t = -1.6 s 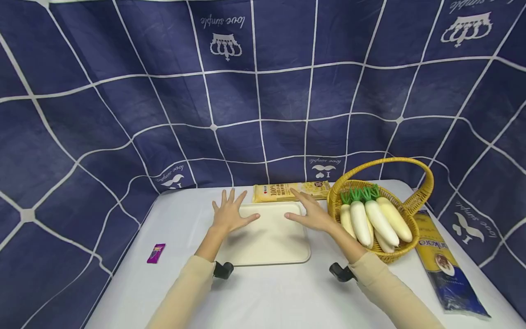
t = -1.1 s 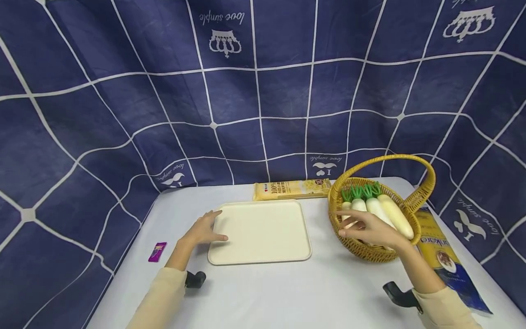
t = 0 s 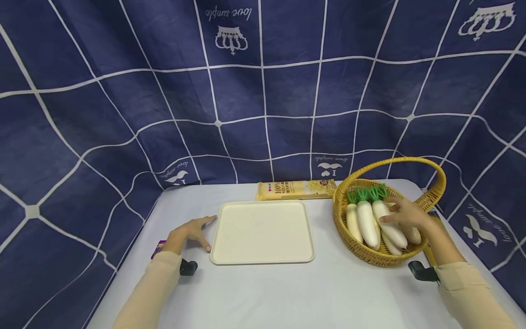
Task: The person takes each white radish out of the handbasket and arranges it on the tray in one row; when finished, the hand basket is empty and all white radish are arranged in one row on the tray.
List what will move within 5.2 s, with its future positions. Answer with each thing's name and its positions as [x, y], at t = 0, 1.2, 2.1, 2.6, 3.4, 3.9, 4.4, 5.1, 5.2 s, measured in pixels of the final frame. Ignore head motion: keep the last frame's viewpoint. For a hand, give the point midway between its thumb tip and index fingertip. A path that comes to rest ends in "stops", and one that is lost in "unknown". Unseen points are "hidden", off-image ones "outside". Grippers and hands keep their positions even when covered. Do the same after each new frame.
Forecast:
white radish with green top: [388, 222] [387, 222] [389, 220] [387, 221] [384, 235] [374, 248] [357, 254] [318, 250] [313, 247]
right hand: [384, 212] [384, 215] [390, 211] [390, 212] [389, 226] [377, 237] [359, 246] [319, 241] [313, 239]

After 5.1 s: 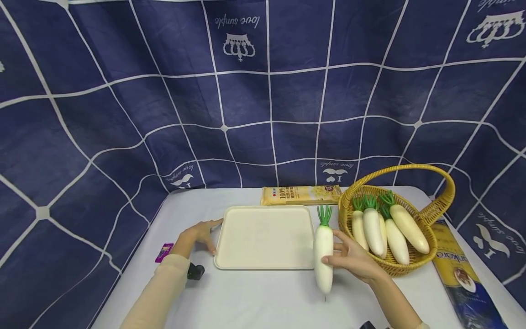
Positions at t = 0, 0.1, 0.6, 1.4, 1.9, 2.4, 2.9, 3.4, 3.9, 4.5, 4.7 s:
white radish with green top: [324, 256] [318, 253] [294, 243] [260, 235] [245, 234] [235, 237] stops
right hand: [324, 247] [318, 245] [294, 236] [256, 228] [241, 227] [230, 231] [225, 237] [224, 238] [226, 237] [233, 236] [236, 237]

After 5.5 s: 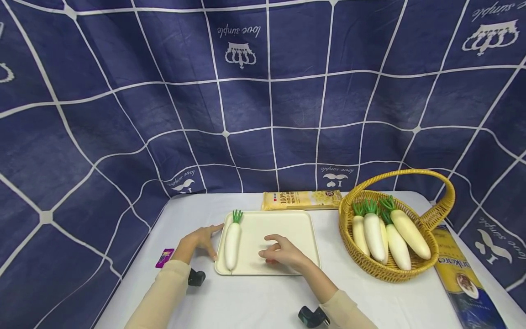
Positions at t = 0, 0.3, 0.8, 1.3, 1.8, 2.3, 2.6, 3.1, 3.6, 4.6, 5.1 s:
cream-white radish with green top: [410, 233] [410, 233] [410, 233] [410, 233] [410, 233] [410, 233] [410, 233] [410, 233] [410, 231] [404, 225] [400, 231]
right hand: [259, 249] [270, 252] [291, 259] [320, 255] [351, 243] [383, 224] [400, 219] [407, 221] [408, 225] [407, 219] [400, 224]

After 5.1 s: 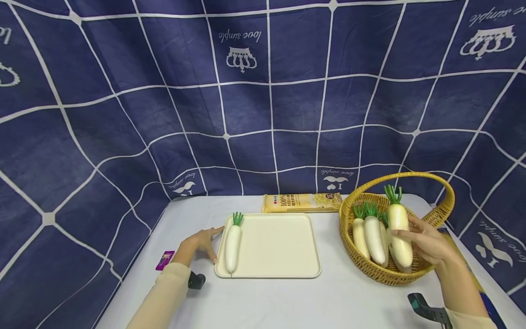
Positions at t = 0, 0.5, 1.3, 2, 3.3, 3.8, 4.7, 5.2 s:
cream-white radish with green top: [399, 233] [393, 249] [385, 268] [365, 281] [308, 259] [293, 249] [272, 241] [262, 239]
right hand: [400, 227] [392, 240] [381, 257] [362, 267] [306, 250] [290, 241] [267, 233] [255, 234]

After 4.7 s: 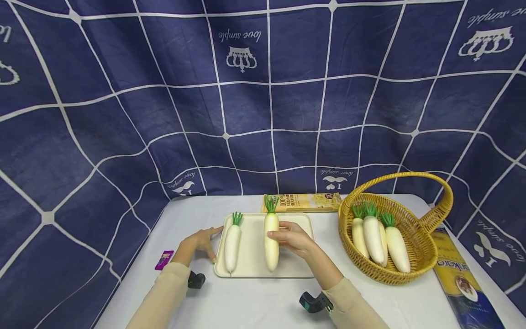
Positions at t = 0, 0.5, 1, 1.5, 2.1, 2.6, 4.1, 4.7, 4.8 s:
cream-white radish with green top: [271, 240] [262, 239] [254, 243] [251, 246] [248, 247] stops
right hand: [266, 233] [255, 234] [248, 240] [245, 244] [245, 242] [244, 243] [254, 239] [270, 240] [273, 242]

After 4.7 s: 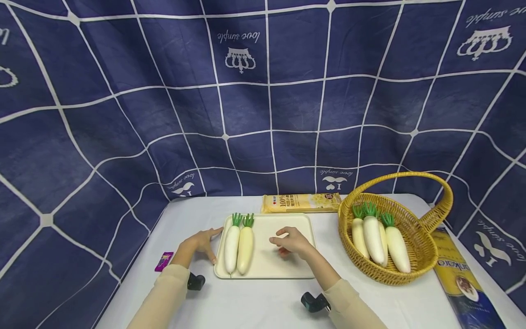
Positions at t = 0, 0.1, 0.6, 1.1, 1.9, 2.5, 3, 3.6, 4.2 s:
right hand: [270, 241] [273, 242] [296, 242] [324, 235] [364, 224] [379, 226] [379, 228] [374, 228] [373, 229]

